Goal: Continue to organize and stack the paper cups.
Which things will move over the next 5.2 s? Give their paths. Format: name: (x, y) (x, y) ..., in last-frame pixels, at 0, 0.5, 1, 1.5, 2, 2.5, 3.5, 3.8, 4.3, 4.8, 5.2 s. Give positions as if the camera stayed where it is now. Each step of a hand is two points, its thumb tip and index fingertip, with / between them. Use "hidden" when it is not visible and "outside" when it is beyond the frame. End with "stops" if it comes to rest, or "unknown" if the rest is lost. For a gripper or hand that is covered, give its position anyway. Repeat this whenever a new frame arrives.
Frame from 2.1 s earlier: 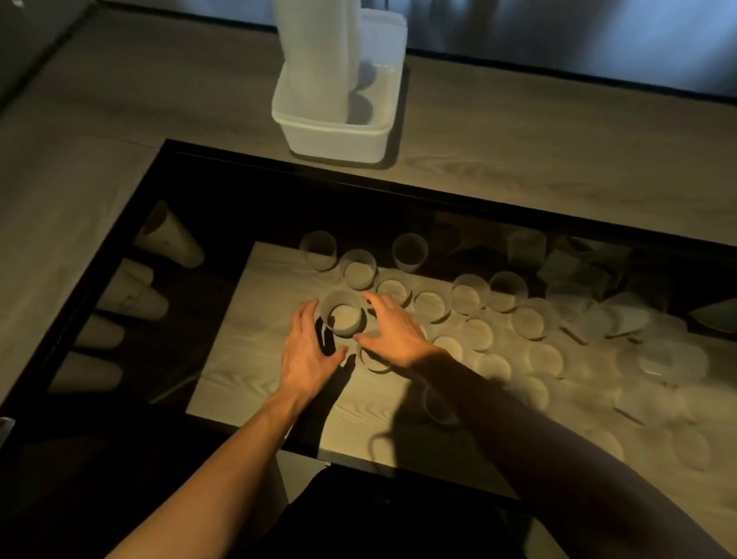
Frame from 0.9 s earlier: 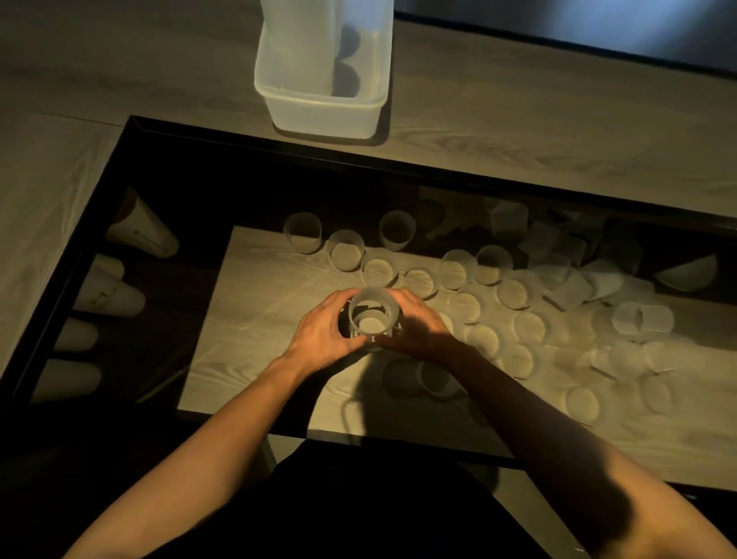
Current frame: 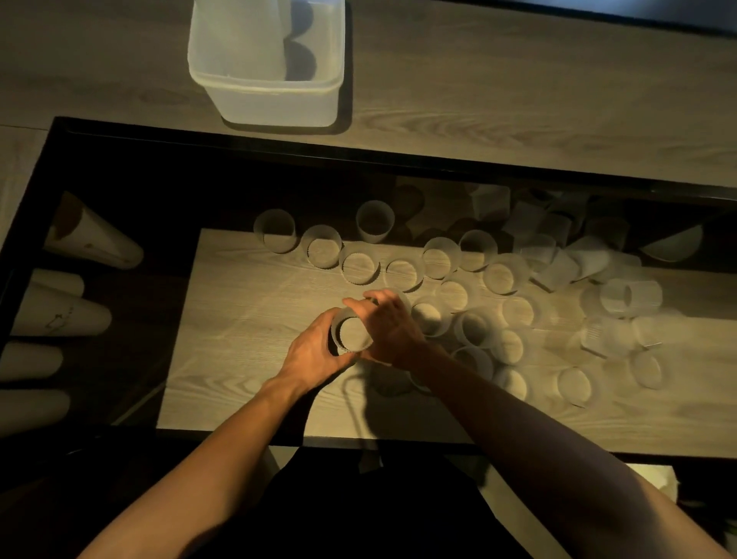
stack of translucent ribbed cups: (351, 332) (388, 305) (401, 298) (394, 313) (446, 305) (457, 316) (444, 336) (437, 352) (433, 374) (425, 375) (460, 353)
left hand: (366, 352)/(346, 309) (401, 330)/(381, 277) (414, 323)/(397, 276) (401, 335)/(385, 290) (458, 331)/(434, 281) (468, 344)/(446, 293) (458, 363)/(436, 314) (459, 379)/(427, 328) (454, 404)/(418, 351) (436, 401)/(419, 357) (472, 383)/(447, 328)
right hand: (347, 359)/(350, 300) (385, 332)/(393, 272) (397, 324)/(403, 276) (394, 337)/(401, 283) (442, 328)/(453, 286) (453, 336)/(463, 298) (441, 357)/(451, 307) (440, 371)/(443, 320) (435, 403)/(431, 345) (432, 394)/(429, 349) (466, 380)/(463, 326)

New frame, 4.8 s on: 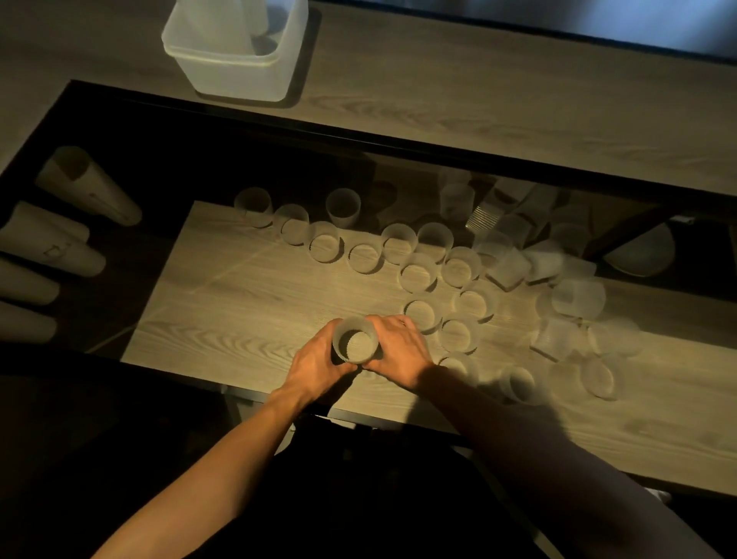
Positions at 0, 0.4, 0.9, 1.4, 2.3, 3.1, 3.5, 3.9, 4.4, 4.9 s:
stack of translucent ribbed cups: (356, 341) (382, 317) (416, 342) (408, 354) (473, 370) (476, 348) (472, 329) (471, 338) (436, 296) (425, 295)
left hand: (361, 366)/(352, 323) (387, 344)/(373, 294) (428, 371)/(416, 320) (418, 382)/(409, 335) (479, 404)/(473, 348) (484, 380)/(483, 322) (485, 357)/(481, 310) (472, 360)/(474, 317) (444, 324)/(431, 271) (433, 322)/(419, 273)
right hand: (359, 360)/(365, 319) (383, 342)/(389, 295) (418, 367)/(426, 321) (407, 376)/(419, 333) (468, 397)/(487, 353) (475, 372)/(492, 324) (465, 353)/(479, 312) (464, 361)/(483, 322) (430, 320)/(446, 273) (419, 321)/(436, 277)

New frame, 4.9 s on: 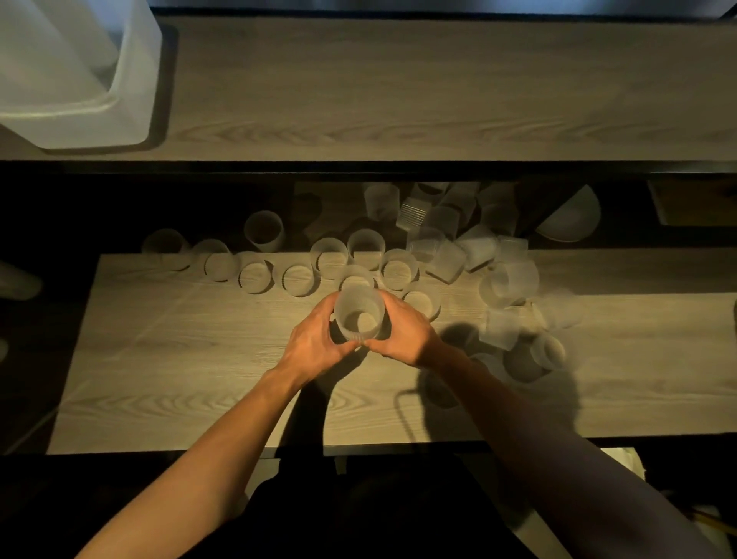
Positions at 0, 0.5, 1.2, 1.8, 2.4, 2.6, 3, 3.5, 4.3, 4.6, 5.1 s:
stack of translucent ribbed cups: (359, 312) (369, 314) (431, 294) (398, 294) (353, 262) (358, 266) (362, 277) (368, 267) (400, 242) (402, 264) (381, 283)
left hand: (370, 340)/(349, 291) (381, 342)/(362, 293) (441, 321)/(427, 274) (406, 316)/(391, 269) (359, 290)/(335, 246) (360, 292)/(338, 246) (364, 300)/(347, 258) (375, 293)/(349, 249) (405, 277)/(380, 228) (406, 290)/(389, 247) (388, 304)/(367, 264)
right hand: (358, 341)/(369, 290) (371, 340)/(381, 290) (425, 322)/(443, 281) (397, 322)/(410, 276) (348, 293)/(358, 246) (355, 297)/(368, 252) (358, 305)/(368, 262) (367, 295)/(380, 250) (390, 275)/(410, 229) (400, 293)/(409, 248) (375, 312)/(386, 268)

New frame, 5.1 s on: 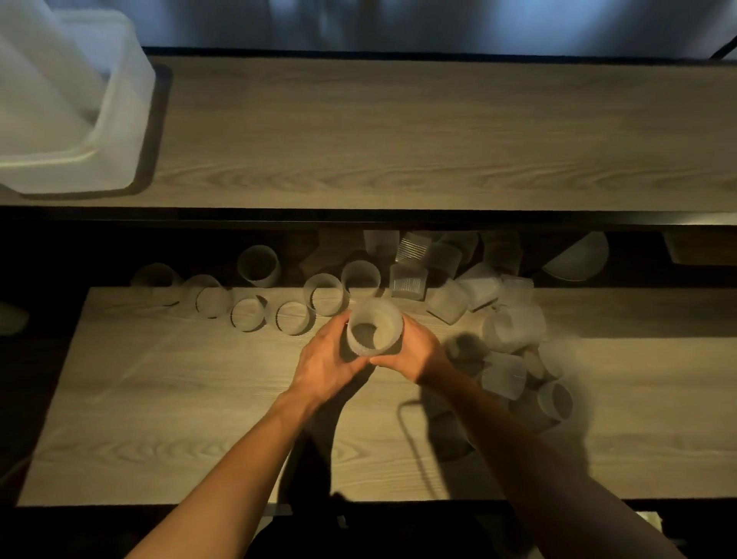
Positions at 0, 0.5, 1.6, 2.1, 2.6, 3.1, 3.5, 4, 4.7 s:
stack of translucent ribbed cups: (374, 327) (314, 278) (328, 288) (286, 295) (245, 304) (244, 308) (252, 321) (211, 306) (198, 292)
left hand: (381, 353)/(359, 308) (320, 309)/(293, 264) (337, 316)/(309, 274) (294, 322)/(261, 279) (257, 338)/(222, 294) (250, 341)/(219, 298) (252, 351)/(230, 311) (217, 345)/(180, 296) (199, 333)/(170, 285)
right hand: (368, 359)/(380, 310) (308, 311)/(316, 263) (324, 318)/(341, 281) (280, 325)/(291, 272) (238, 343)/(252, 279) (234, 345)/(245, 289) (251, 355)/(265, 307) (203, 344)/(213, 285) (192, 334)/(208, 275)

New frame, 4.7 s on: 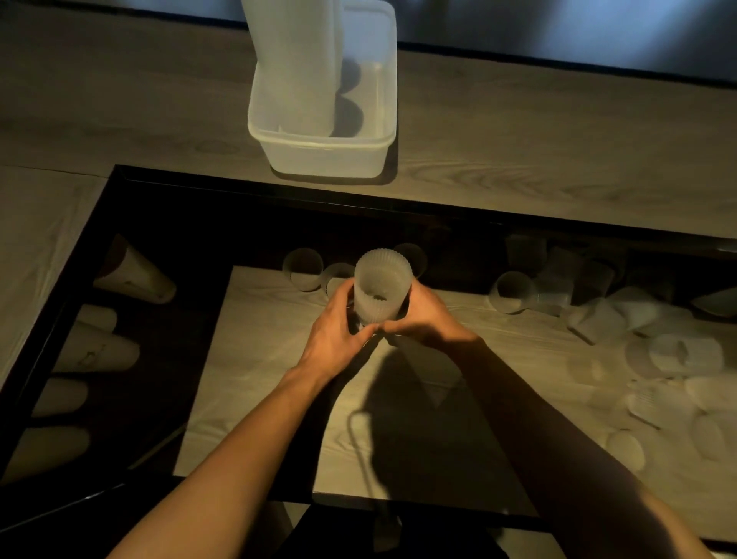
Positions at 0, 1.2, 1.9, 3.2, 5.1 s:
stack of translucent ribbed cups: (381, 286) (383, 288) (375, 307) (345, 265) hidden
left hand: (381, 327)/(357, 275) (384, 323)/(362, 277) (375, 334)/(352, 289) (341, 294)/(318, 248) unknown
right hand: (375, 327)/(385, 269) (377, 322)/(386, 272) (363, 333)/(378, 283) (336, 293)/(342, 259) unknown

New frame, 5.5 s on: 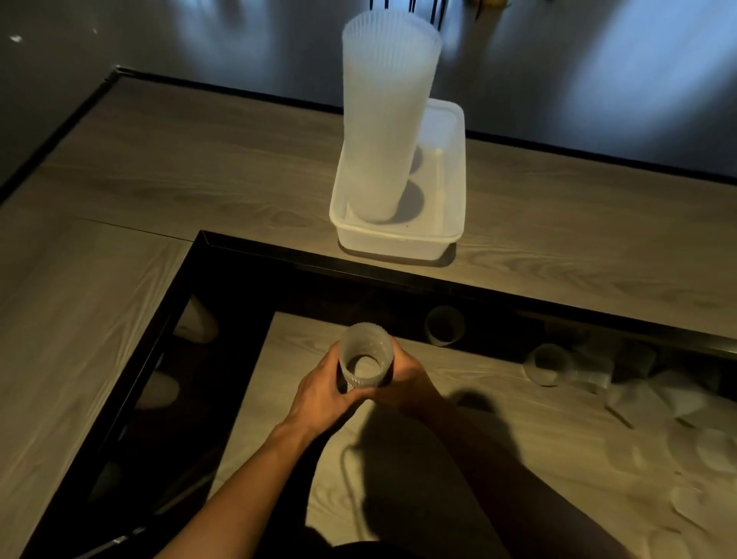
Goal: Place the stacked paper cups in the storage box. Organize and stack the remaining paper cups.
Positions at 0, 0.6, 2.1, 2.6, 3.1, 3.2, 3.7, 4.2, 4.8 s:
stack of translucent ribbed cups: (365, 356) (409, 339) (467, 119) (433, 152) (440, 152) (440, 149) (441, 165) stops
left hand: (377, 392)/(353, 342) (422, 405)/(393, 329) (442, 209)/(402, 143) (435, 228)/(390, 158) (433, 222)/(396, 167) (433, 222)/(395, 169) (461, 251)/(448, 234) (548, 333)/(532, 298) (587, 439)/(567, 408)

